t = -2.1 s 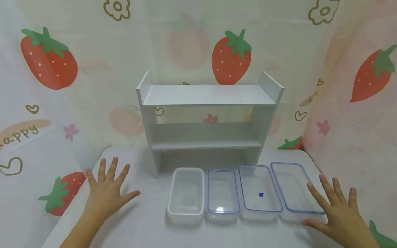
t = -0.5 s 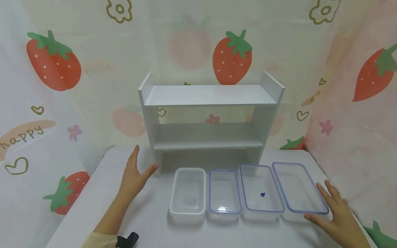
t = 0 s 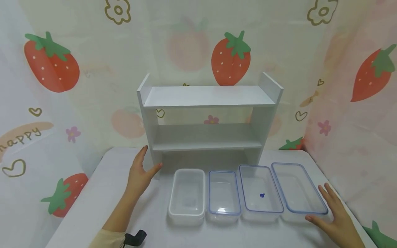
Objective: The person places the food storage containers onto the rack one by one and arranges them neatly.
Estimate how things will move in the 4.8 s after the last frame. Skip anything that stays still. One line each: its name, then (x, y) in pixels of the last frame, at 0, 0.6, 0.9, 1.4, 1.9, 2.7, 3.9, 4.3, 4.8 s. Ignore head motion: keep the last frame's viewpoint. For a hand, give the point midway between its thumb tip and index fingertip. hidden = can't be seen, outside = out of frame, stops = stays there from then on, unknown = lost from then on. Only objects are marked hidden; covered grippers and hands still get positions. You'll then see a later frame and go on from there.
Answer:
large clear container with light-blue-rimmed lid: (297, 192) (297, 192) (297, 192) (297, 192) (297, 191) (302, 190) (303, 180) (299, 177) (293, 174)
right hand: (303, 196) (301, 199) (299, 201) (298, 199) (299, 199) (305, 197) (308, 188) (305, 186) (302, 183)

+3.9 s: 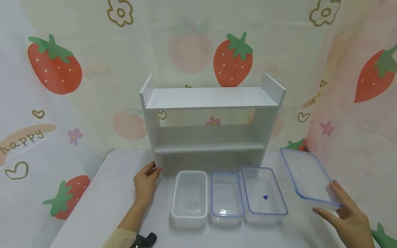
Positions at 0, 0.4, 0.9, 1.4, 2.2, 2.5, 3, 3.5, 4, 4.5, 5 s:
large clear container with light-blue-rimmed lid: (306, 182) (302, 178) (297, 175) (287, 169) (265, 159) (259, 154) (249, 147) (238, 138) (228, 126) (218, 111) (206, 97)
right hand: (312, 190) (309, 187) (306, 185) (298, 177) (279, 168) (275, 162) (266, 154) (257, 146) (248, 134) (235, 115) (221, 101)

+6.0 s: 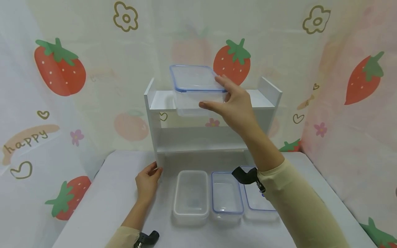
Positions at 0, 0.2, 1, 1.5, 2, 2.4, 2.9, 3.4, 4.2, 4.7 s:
large clear container with light-blue-rimmed lid: (197, 88) (194, 88) (184, 87) (180, 87) stops
right hand: (205, 92) (201, 91) (189, 89) (185, 90) (183, 91) (182, 91) (190, 90) (195, 103) (214, 131) (228, 148)

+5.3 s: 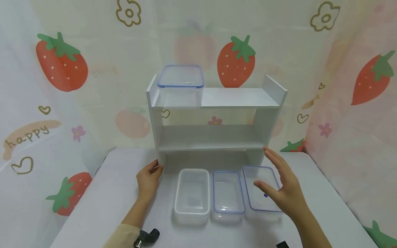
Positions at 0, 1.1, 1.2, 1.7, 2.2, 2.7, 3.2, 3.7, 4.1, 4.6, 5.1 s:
large clear container with blue valve on lid: (264, 193) (264, 193) (264, 193) (264, 193) (264, 193) (264, 193) (264, 193) (264, 192) (266, 190) (269, 185) (269, 182)
right hand: (254, 166) (263, 184) (263, 185) (264, 190) (262, 195) (262, 198) (261, 198) (263, 196) (265, 194) (269, 189) (270, 186)

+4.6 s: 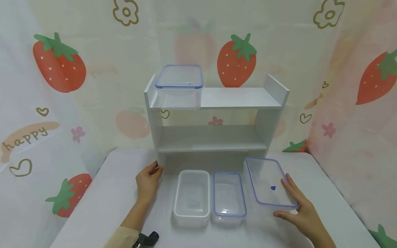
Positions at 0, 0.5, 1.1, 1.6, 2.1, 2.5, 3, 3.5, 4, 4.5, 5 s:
large clear container with blue valve on lid: (270, 187) (270, 184) (274, 174) (275, 165) (279, 152) (280, 141) (279, 126) (274, 115) (268, 104) (261, 100) (256, 91)
right hand: (270, 191) (271, 188) (276, 179) (280, 169) (286, 157) (289, 146) (288, 131) (284, 119) (277, 108) (268, 102) (261, 94)

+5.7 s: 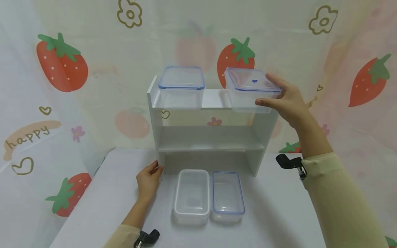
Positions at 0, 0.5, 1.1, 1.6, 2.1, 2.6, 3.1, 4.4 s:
right hand: (255, 90) (253, 89) (251, 89) (256, 88) (259, 90) (260, 103) (256, 124) (236, 172)

